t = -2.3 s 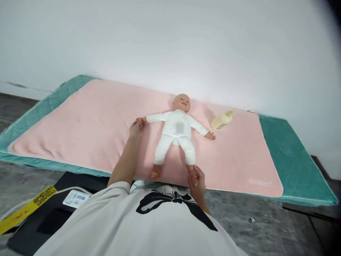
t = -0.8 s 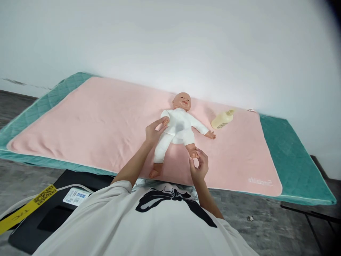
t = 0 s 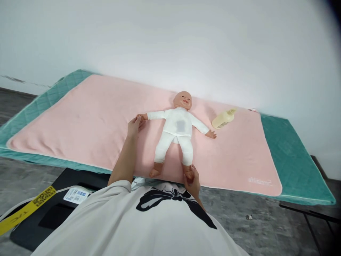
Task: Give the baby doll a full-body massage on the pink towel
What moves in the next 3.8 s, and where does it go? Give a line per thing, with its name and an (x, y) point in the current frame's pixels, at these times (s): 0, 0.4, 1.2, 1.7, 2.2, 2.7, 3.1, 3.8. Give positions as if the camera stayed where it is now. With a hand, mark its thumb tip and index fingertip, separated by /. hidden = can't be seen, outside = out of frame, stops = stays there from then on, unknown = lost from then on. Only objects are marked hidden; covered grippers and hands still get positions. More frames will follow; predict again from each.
left hand: (140, 115)/(141, 117) (142, 113)/(139, 112) (173, 131)/(175, 126) (173, 132)/(176, 129) (167, 125)/(165, 117) (144, 115)/(139, 110) (144, 118)/(133, 113) (179, 127)/(181, 120)
right hand: (186, 176)/(192, 167) (196, 172)/(203, 165) (193, 147)/(201, 139) (190, 143)/(198, 135) (196, 153)/(206, 144) (192, 173)/(200, 164) (186, 174)/(193, 163) (196, 136)/(195, 136)

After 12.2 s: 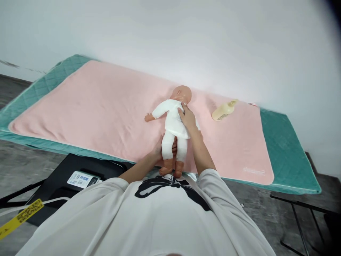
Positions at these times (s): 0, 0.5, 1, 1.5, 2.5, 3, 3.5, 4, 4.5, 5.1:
right hand: (179, 106)/(182, 103) (189, 123)/(189, 116) (183, 140)/(178, 135) (185, 137)/(181, 133) (184, 134)/(179, 129) (183, 133)/(179, 128) (184, 130)/(181, 125) (183, 129)/(180, 124) (184, 125)/(181, 120) (184, 124)/(181, 119)

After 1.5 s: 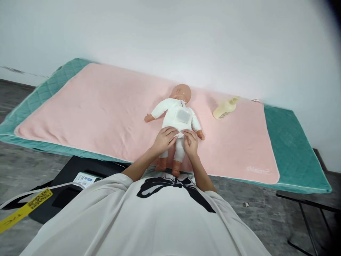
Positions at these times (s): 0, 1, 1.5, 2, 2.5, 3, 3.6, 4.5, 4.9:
left hand: (177, 137)/(180, 133) (176, 135)/(179, 129) (177, 135)/(179, 127) (178, 132)/(180, 123) (179, 131)/(180, 120) (180, 130)/(181, 118) (180, 129)/(181, 118) (180, 122)/(184, 112) (181, 119)/(183, 111)
right hand: (186, 137)/(181, 132) (184, 134)/(179, 129) (183, 132)/(180, 127) (185, 130)/(181, 124) (183, 128)/(180, 123) (184, 125)/(181, 119) (184, 124)/(181, 118) (183, 117)/(183, 110) (183, 114)/(180, 111)

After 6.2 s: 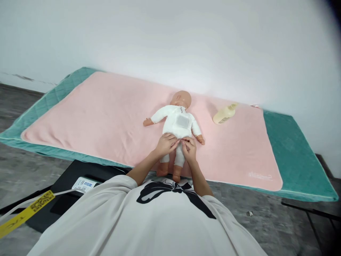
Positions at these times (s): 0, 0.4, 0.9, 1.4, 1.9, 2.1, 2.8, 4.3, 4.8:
left hand: (179, 141)/(179, 142) (178, 139)/(180, 138) (179, 136)/(180, 136) (180, 137)/(179, 134) (179, 133)/(180, 130) (179, 135)/(180, 131) (177, 137)/(180, 132) (180, 131)/(182, 126) (180, 126)/(184, 119)
right hand: (183, 142)/(179, 140) (184, 139)/(179, 137) (185, 137)/(180, 135) (182, 138)/(179, 135) (181, 138)/(181, 130) (181, 138)/(179, 131) (181, 138)/(180, 130) (183, 130)/(180, 124) (183, 124)/(181, 117)

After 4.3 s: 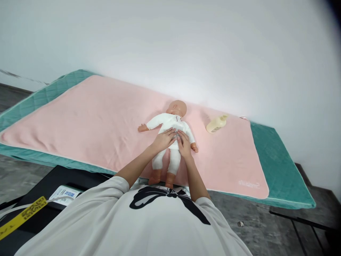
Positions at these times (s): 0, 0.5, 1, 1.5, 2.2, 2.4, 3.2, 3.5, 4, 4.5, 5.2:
left hand: (176, 138)/(178, 134) (176, 133)/(179, 127) (176, 131)/(179, 127) (177, 131)/(180, 124) (176, 129)/(180, 124) (175, 132)/(181, 127) (174, 146)/(175, 146) (174, 147)/(176, 145) (174, 142)/(176, 142) (174, 142)/(177, 142) (174, 139)/(176, 138)
right hand: (178, 137)/(176, 131) (179, 131)/(177, 125) (178, 131)/(177, 125) (179, 130)/(178, 123) (177, 127)/(175, 123) (178, 131)/(177, 125) (179, 148)/(175, 144) (180, 147)/(175, 144) (180, 144)/(175, 141) (180, 143)/(175, 141) (178, 141)/(175, 137)

